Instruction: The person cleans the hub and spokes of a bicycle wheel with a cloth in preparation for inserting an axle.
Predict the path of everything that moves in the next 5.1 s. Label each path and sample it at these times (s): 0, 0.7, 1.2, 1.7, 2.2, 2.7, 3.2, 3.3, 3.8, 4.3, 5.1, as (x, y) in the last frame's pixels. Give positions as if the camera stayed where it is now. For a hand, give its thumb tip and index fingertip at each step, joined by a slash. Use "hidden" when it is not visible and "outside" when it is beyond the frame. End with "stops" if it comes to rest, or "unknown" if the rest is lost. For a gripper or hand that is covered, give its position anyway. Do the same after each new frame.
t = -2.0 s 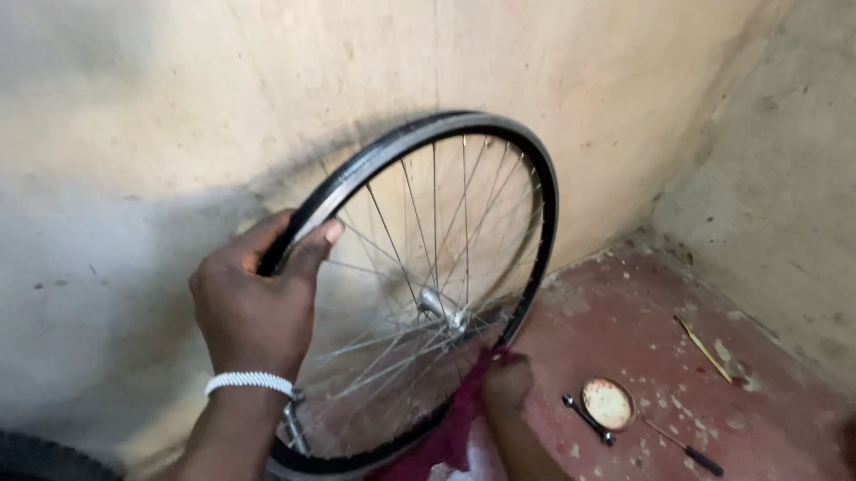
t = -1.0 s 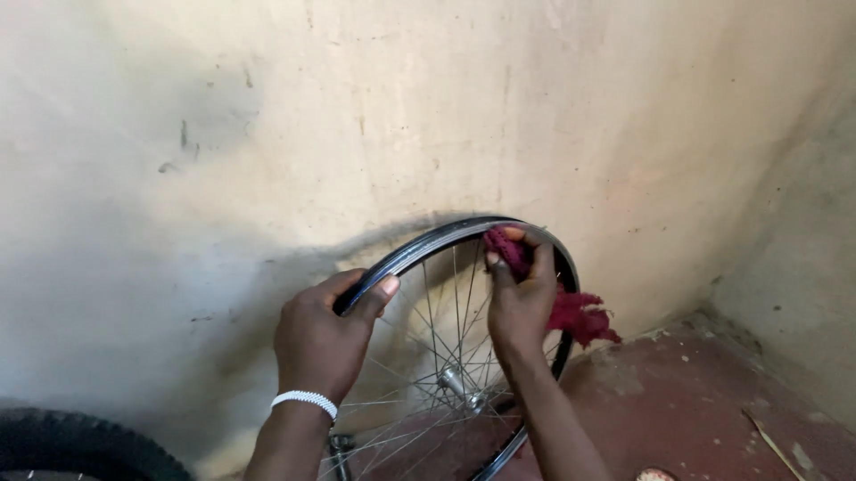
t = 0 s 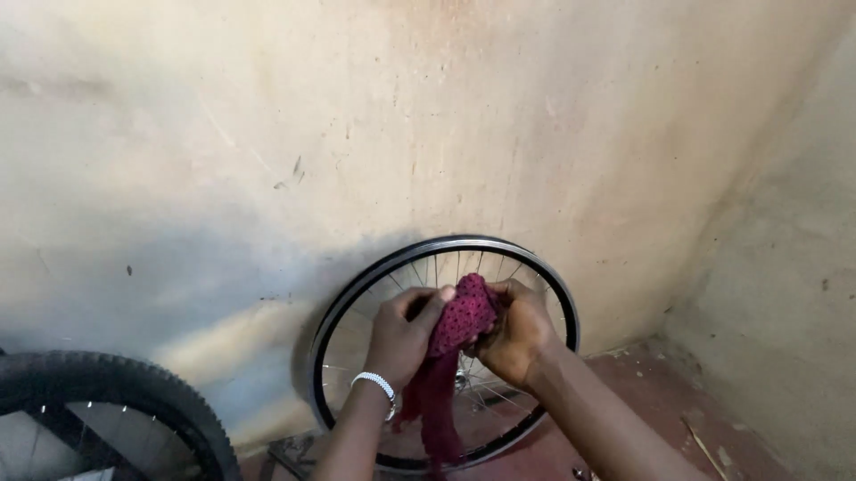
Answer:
bicycle wheel without a tire: (447, 355) (447, 355) (453, 345) (453, 345) (454, 354) (456, 363) (458, 363) (457, 363) (459, 364) (456, 365) (463, 365)
maroon cloth rag: (452, 341) (462, 410) (504, 410) (490, 414) (494, 437) (491, 437) (490, 439) (488, 440) (494, 442) (491, 444) (489, 447)
left hand: (447, 297)/(447, 305) (440, 369)/(439, 372) (396, 296)/(391, 282) (398, 293)/(394, 266) (411, 298)/(408, 285) (417, 304)/(418, 290) (421, 305)/(419, 292) (422, 306)/(421, 293) (414, 311)/(412, 295) (415, 309)/(411, 295) (448, 308)/(441, 294)
right hand: (491, 289)/(471, 289) (499, 355)/(486, 361) (536, 336)/(524, 349) (462, 376)/(451, 363) (479, 394)/(477, 388) (482, 393)/(467, 379) (476, 397)/(459, 381) (477, 398)/(471, 386) (481, 401)/(475, 389) (477, 400)/(473, 385) (491, 399)/(489, 396)

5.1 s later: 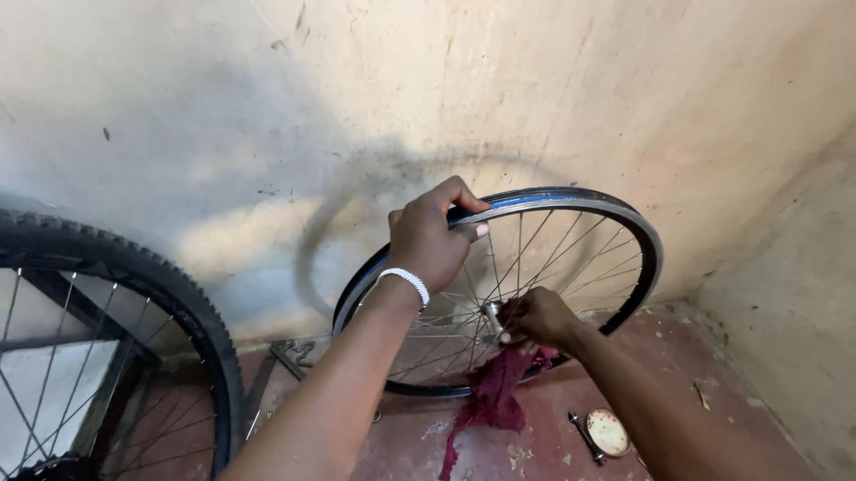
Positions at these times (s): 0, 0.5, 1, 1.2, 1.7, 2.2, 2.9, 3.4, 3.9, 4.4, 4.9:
bicycle wheel without a tire: (495, 301) (490, 291) (490, 310) (486, 311) (484, 301) (477, 282) (478, 289) (482, 284) stops
maroon cloth rag: (496, 385) (502, 378) (499, 389) (509, 372) (503, 377) (515, 363) (488, 364) (484, 362) (490, 368) stops
left hand: (486, 231)/(481, 212) (472, 227)/(469, 211) (457, 237)/(457, 220) (444, 237)/(443, 220) (434, 212)/(403, 194) (467, 216)/(424, 160) (493, 216)/(487, 192) (495, 216)/(489, 192) (496, 219)/(492, 194) (491, 216)/(482, 189) (489, 226)/(485, 200)
right hand: (508, 337)/(506, 334) (495, 337)/(496, 324) (502, 329)/(504, 319) (525, 313)/(526, 309) (539, 309)/(521, 307) (491, 262)/(489, 256) (487, 315)/(487, 309) (486, 320)/(485, 290) (495, 324)/(496, 304) (493, 319)/(491, 311) (482, 328)/(484, 307)

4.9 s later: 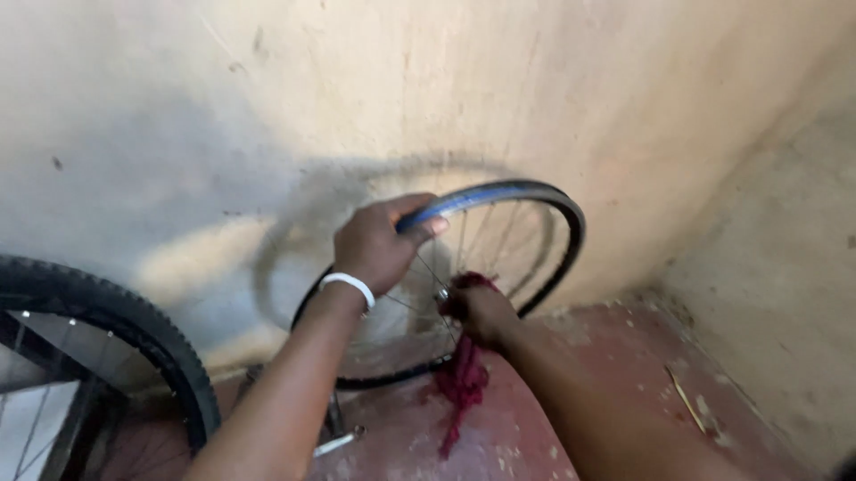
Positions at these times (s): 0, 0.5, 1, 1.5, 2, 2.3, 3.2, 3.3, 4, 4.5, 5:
left hand: (438, 228)/(434, 204) (440, 237)/(435, 211) (449, 236)/(446, 212) (457, 241)/(452, 215) (459, 243)/(457, 216) (450, 238)/(448, 213) (420, 210)/(412, 192) (415, 211)/(409, 194) (408, 214)/(404, 196) stops
right hand: (451, 329)/(452, 309) (456, 324)/(458, 312) (461, 338)/(458, 311) (458, 329)/(462, 300) (463, 332)/(470, 322) (459, 331)/(460, 313) (504, 292)/(502, 298) (524, 290)/(515, 298) (457, 321)/(452, 306) (449, 319)/(443, 297) (452, 319)/(447, 304)

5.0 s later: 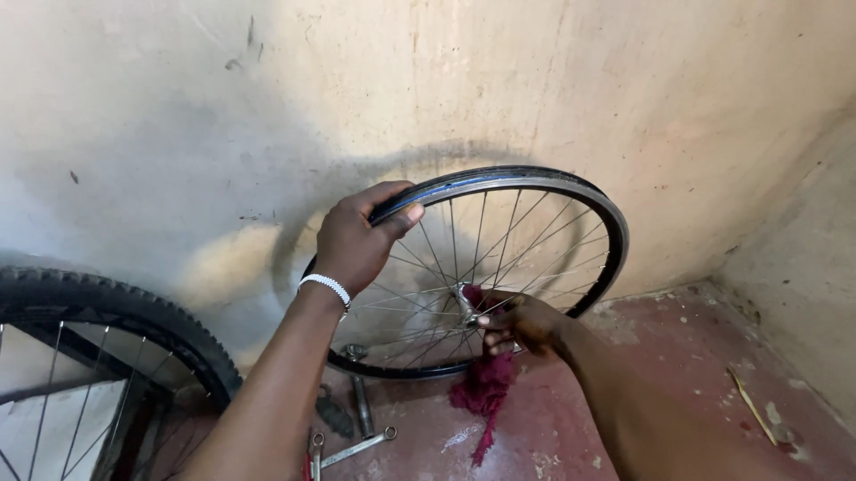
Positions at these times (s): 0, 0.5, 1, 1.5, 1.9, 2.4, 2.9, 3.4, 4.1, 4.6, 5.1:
bicycle wheel without a tire: (463, 282) (464, 286) (451, 282) (445, 291) (450, 287) (446, 290) (448, 291) (442, 289) (435, 286) (439, 286) (433, 277)
maroon cloth rag: (486, 374) (485, 378) (487, 374) (490, 399) (471, 400) (471, 385) (492, 382) (459, 380) (461, 397) (453, 377) (475, 386)
left hand: (419, 213)/(415, 191) (425, 215)/(419, 191) (404, 206)/(398, 187) (409, 203)/(401, 188) (418, 204)/(410, 190) (411, 204)/(400, 190) (414, 203)/(405, 191) (414, 205)/(404, 189) (415, 203)/(407, 187) (411, 205)/(402, 190) (381, 211)/(334, 164)
right hand: (479, 322)/(474, 304) (482, 318)/(473, 301) (501, 292)/(507, 285) (483, 323)/(491, 324) (474, 326)/(472, 317) (500, 329)/(494, 332) (468, 332)/(464, 324) (490, 313)/(480, 313) (477, 317)/(486, 314) (482, 311)/(483, 325) (493, 311)/(491, 322)

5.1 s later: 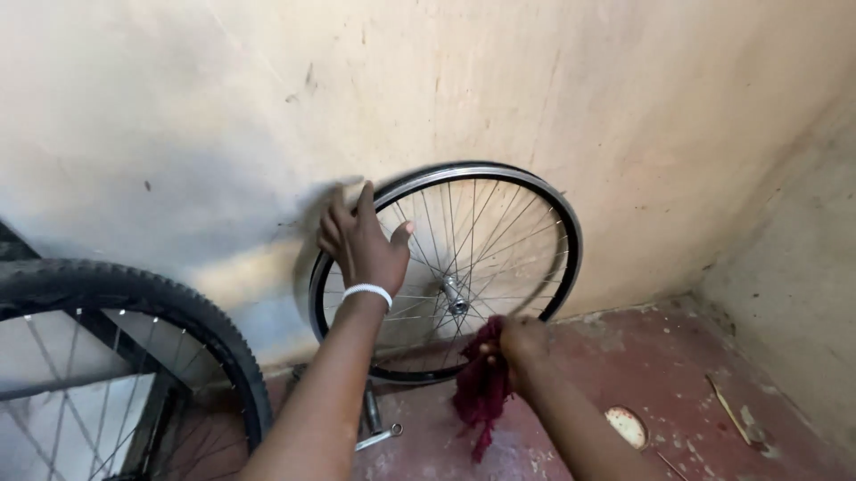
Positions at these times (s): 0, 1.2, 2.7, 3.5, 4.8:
maroon cloth rag: (481, 381) (538, 478) (528, 408) (514, 381) (454, 410)
left hand: (406, 223)/(369, 184) (497, 364)/(508, 376) (514, 347)/(510, 339) (540, 346)/(508, 349) (441, 351)/(432, 366)
right hand: (497, 313)/(495, 325) (503, 408)/(499, 397) (538, 343)/(537, 372) (543, 328)/(524, 344) (459, 376)/(457, 358)

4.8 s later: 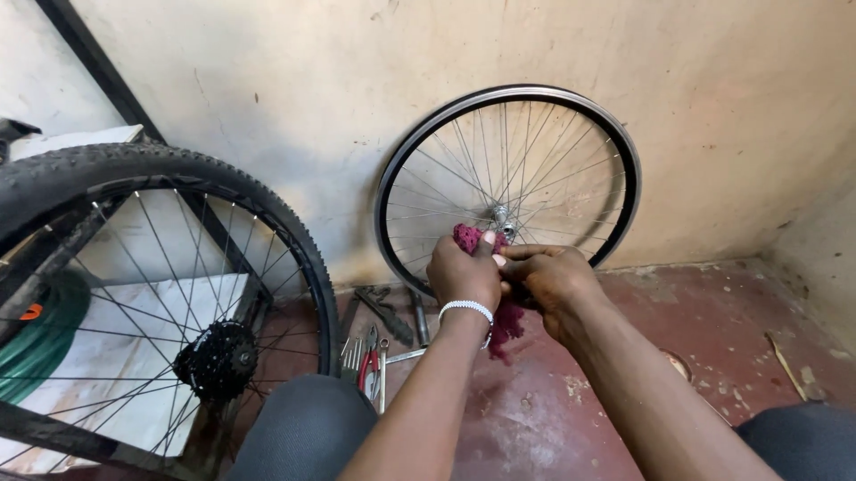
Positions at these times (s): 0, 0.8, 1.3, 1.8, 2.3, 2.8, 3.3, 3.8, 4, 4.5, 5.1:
maroon cloth rag: (495, 291) (502, 300) (505, 303) (526, 287) (514, 270) (520, 248) (531, 244) (540, 236) (538, 238) (557, 236) (525, 254)
left hand: (488, 237)/(479, 253) (493, 242)/(478, 255) (498, 230)/(497, 257) (530, 286)/(525, 279) (514, 245)/(514, 238) (497, 214)/(502, 215) (508, 198)/(509, 195) (508, 178)/(506, 190) (504, 172)/(505, 192) (481, 196)/(479, 200) (516, 184)/(520, 176)
right hand: (501, 265)/(501, 253) (505, 266)/(517, 260) (518, 260)/(523, 265) (549, 223)/(538, 235) (532, 233)/(521, 250) (562, 214)/(554, 220) (556, 206)/(553, 215) (573, 176)/(568, 192) (566, 174)/(576, 198) (628, 185)/(608, 204) (553, 203)/(541, 224)

